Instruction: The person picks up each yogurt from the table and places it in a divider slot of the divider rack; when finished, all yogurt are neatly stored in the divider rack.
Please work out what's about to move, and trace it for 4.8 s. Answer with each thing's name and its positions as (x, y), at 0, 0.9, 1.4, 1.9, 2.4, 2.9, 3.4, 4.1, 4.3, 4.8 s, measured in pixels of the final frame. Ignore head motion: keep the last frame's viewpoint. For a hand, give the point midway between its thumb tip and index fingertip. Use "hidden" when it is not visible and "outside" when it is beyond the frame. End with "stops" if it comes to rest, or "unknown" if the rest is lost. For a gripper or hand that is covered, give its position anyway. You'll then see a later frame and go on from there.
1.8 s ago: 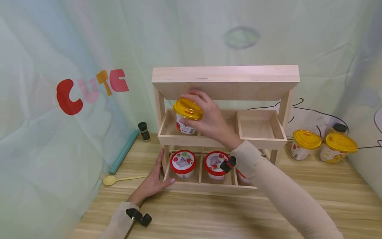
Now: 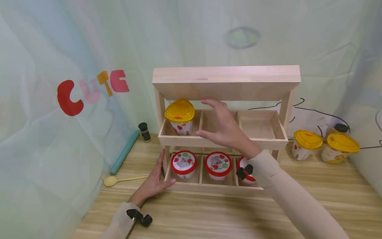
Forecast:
right hand: (192, 118) (247, 121) (280, 121) (294, 123) (295, 127) (291, 130) (287, 137) (286, 139) (286, 139) (291, 136)

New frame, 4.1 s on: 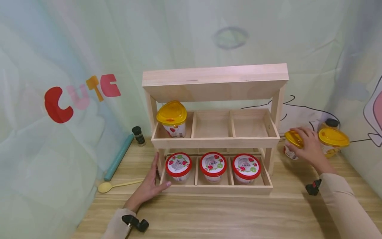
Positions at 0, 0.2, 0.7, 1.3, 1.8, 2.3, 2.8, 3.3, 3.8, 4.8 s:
strawberry yogurt cup with yellow lid: (295, 144) (295, 144) (298, 144) (300, 140) (304, 135) (306, 131) (300, 128) (274, 121) (253, 120) (226, 117)
right hand: (279, 137) (279, 136) (284, 133) (288, 127) (293, 122) (295, 117) (290, 111) (264, 105) (242, 104) (214, 102)

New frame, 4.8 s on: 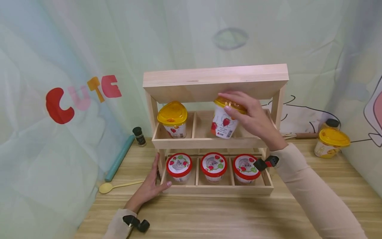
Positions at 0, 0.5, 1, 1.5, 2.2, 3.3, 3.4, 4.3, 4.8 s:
strawberry yogurt cup with yellow lid: (227, 118) (221, 119) (214, 121) stops
right hand: (215, 103) (207, 108) (198, 120) (206, 118) (257, 121) (306, 127) (309, 128) (312, 133) (311, 134)

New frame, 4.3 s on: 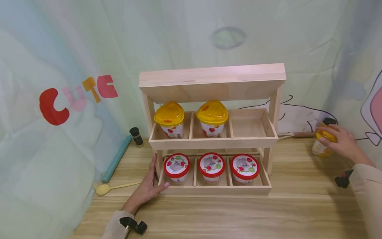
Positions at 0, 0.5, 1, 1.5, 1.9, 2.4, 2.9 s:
yellow-fruit yogurt cup with yellow lid: (325, 142) (324, 143) (327, 138) (327, 129) (324, 119) (306, 115) (277, 115)
right hand: (310, 132) (308, 133) (312, 126) (315, 117) (313, 107) (293, 106) (268, 106)

